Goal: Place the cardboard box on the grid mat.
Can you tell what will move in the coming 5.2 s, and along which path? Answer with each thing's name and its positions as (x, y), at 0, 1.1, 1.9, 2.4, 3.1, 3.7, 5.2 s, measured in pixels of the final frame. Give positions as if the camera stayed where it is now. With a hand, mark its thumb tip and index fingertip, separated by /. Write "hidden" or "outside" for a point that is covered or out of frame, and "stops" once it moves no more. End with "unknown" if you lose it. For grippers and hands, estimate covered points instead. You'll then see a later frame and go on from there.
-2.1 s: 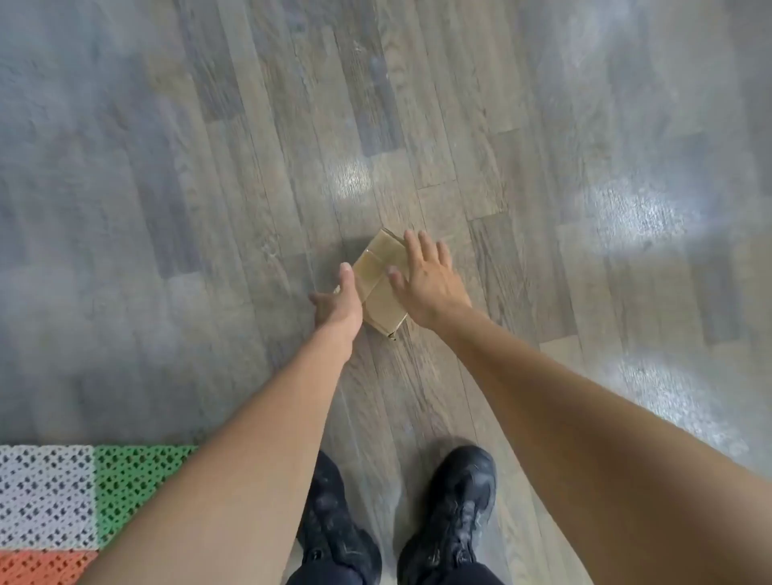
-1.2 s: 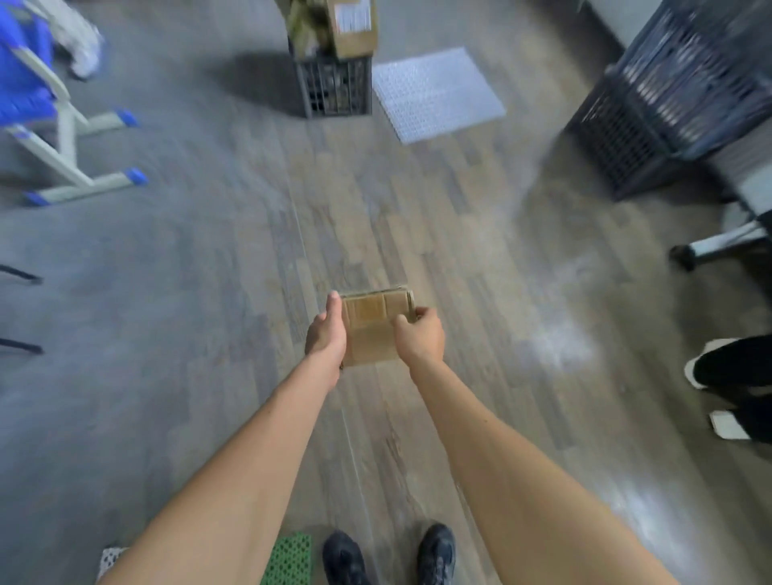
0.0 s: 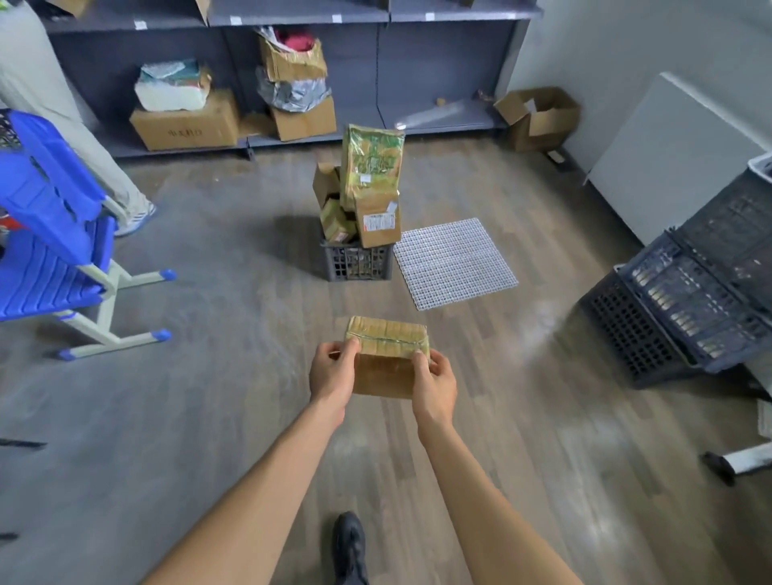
small brown cardboard box: (385, 357) (388, 161) (377, 159) (375, 175) stops
left hand: (352, 337)/(347, 347) (367, 150)/(364, 163) (358, 138)/(359, 151) (362, 162)/(358, 169) (360, 160)/(354, 168) (363, 156)/(353, 166) (457, 172)/(441, 174)
right hand: (418, 353)/(420, 351) (409, 147)/(408, 148) (388, 147)/(390, 154) (388, 166)/(391, 172) (388, 164)/(396, 173) (403, 149)/(412, 158) (475, 165)/(483, 163)

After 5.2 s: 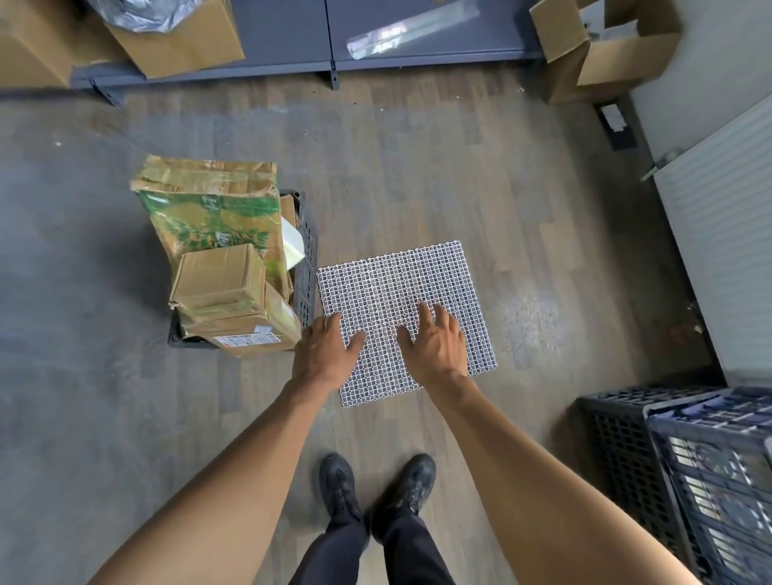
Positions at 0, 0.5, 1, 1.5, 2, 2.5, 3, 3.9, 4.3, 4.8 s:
small brown cardboard box: (218, 282) (218, 282) (218, 282) (217, 276) (221, 275) (300, 279) (366, 348) (354, 334) (357, 339) (355, 354)
left hand: (362, 331)/(338, 312) (390, 317)/(361, 302) (307, 312)/(280, 299) (180, 287)/(148, 279) (184, 277)/(182, 283) (261, 276)/(257, 278) (344, 347)/(336, 348) (334, 328)/(331, 327) (345, 354)/(333, 331) (340, 353)/(333, 351)
right hand: (400, 324)/(426, 298) (436, 301)/(457, 275) (350, 290)/(368, 259) (231, 267)/(252, 255) (232, 272)/(243, 275) (329, 270)/(329, 270) (391, 343)/(389, 346) (368, 319)/(372, 322) (377, 340)/(375, 328) (372, 346)/(375, 345)

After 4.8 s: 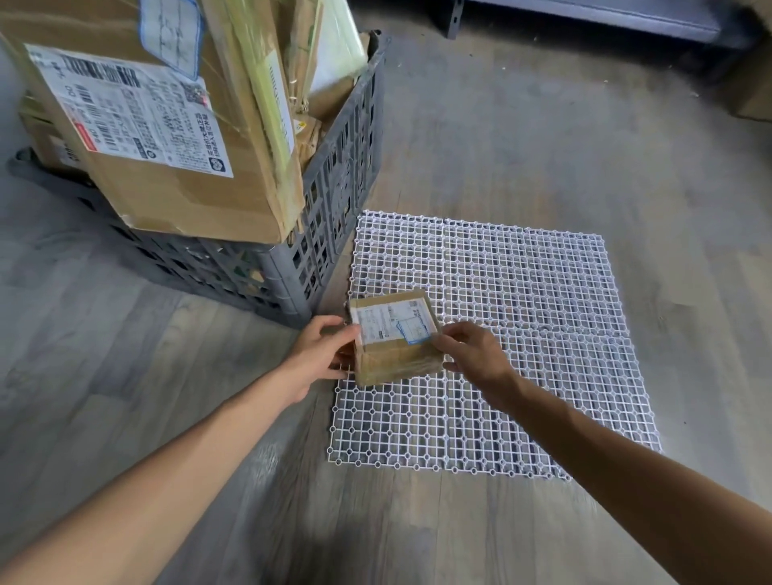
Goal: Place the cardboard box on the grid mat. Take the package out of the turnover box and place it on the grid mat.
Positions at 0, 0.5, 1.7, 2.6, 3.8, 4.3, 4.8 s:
small brown cardboard box: (394, 337) (378, 371) (374, 406) (374, 414) (373, 421) stops
medium brown package with white shipping label: (157, 118) (157, 118) (157, 118) (157, 118) (157, 118) (149, 90) (117, 49)
left hand: (362, 327)/(348, 326) (356, 392)/(347, 393) (356, 440)/(347, 439) (355, 448)/(345, 446) outside outside outside
right hand: (433, 335)/(437, 337) (415, 338)/(409, 334) (403, 371)/(395, 357) (404, 378)/(392, 369) (345, 86)/(348, 89) outside outside

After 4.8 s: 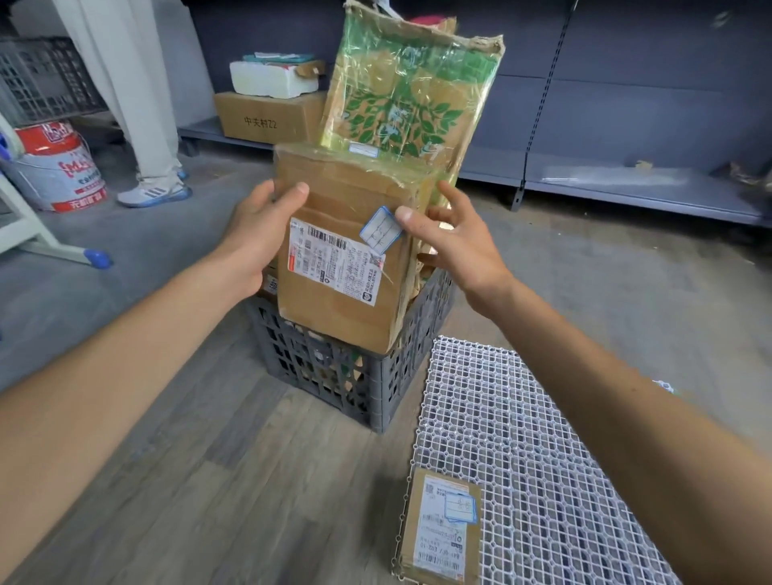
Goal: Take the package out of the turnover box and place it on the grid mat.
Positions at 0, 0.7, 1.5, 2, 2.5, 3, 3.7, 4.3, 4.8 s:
medium brown package with white shipping label: (347, 247) (481, 262) (572, 329) (583, 443) (568, 491) (574, 520) (571, 548) (560, 545) (560, 547)
left hand: (307, 183)/(310, 187) (498, 197)/(507, 147) (506, 306)/(500, 297) (523, 405)/(502, 393) (509, 450)/(503, 448) (515, 470)/(503, 467) (523, 514)/(513, 511) (520, 511)/(504, 497) (520, 509)/(494, 492)
right hand: (399, 212)/(438, 180) (574, 292)/(581, 258) (639, 376)/(637, 364) (661, 458)/(666, 452) (647, 512)/(651, 505) (651, 536)/(659, 535) (639, 555)/(645, 551) (628, 555)/(642, 556) (627, 557)/(642, 558)

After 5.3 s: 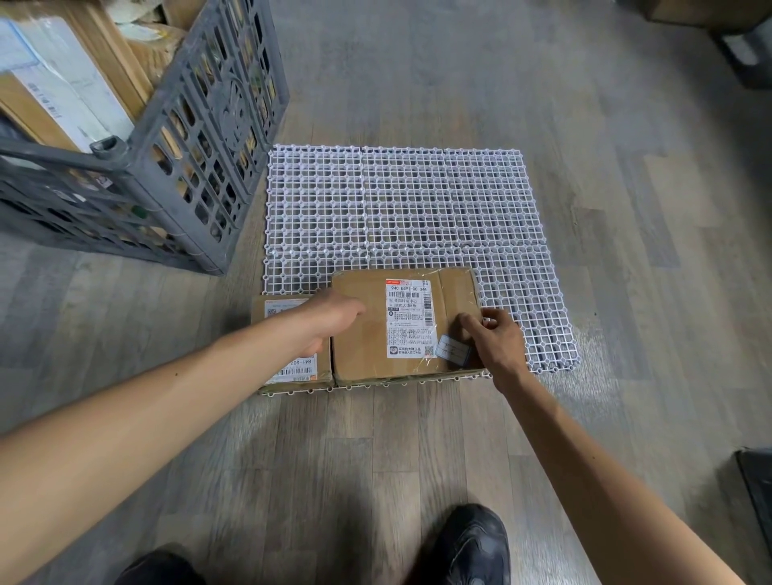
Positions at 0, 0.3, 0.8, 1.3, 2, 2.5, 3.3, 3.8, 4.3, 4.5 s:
taped package with green tree print: outside outside outside outside outside outside hidden outside outside (417, 21)
left hand: (359, 306)/(339, 298) (358, 291)/(333, 278) (313, 217)/(287, 165) (54, 28)/outside outside outside unknown
right hand: (462, 315)/(477, 312) (470, 292)/(488, 290) (356, 200)/(378, 151) (160, 14)/outside outside outside outside outside outside (485, 29)/(498, 4)

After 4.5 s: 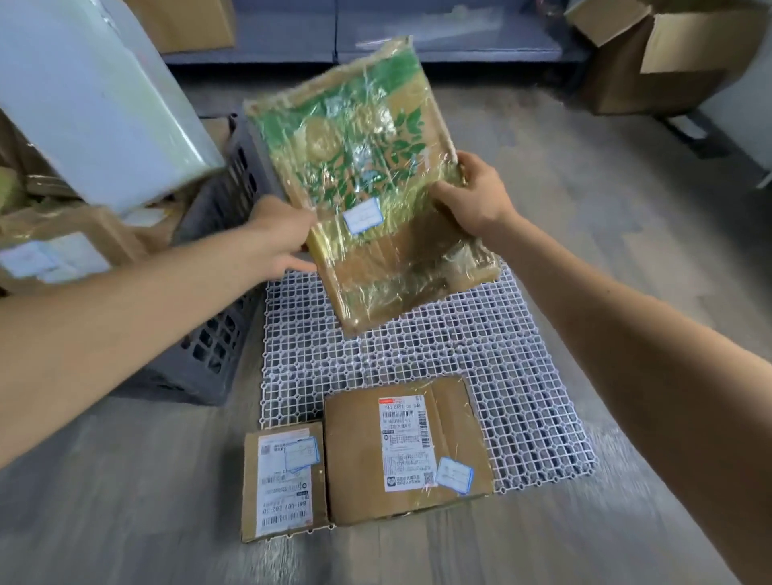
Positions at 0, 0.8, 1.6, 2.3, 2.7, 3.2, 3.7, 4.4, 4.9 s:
taped package with green tree print: (374, 187) (361, 261) (348, 303) (350, 324) (367, 324) (381, 320) (407, 318) (491, 315) (533, 339)
left hand: (321, 221)/(317, 223) (344, 322)/(348, 319) (351, 355)/(358, 354) (354, 367)/(358, 363) (374, 367)/(379, 360) (390, 369)/(396, 363) (421, 366)/(431, 363) (459, 321)/(461, 326) (491, 332)/(494, 338)
right hand: (432, 188)/(442, 164) (376, 217)/(388, 190) (330, 253)/(340, 235) (334, 278)/(340, 264) (357, 282)/(358, 263) (372, 280)/(372, 259) (394, 278)/(393, 257) (519, 290)/(530, 277) (569, 320)/(582, 314)

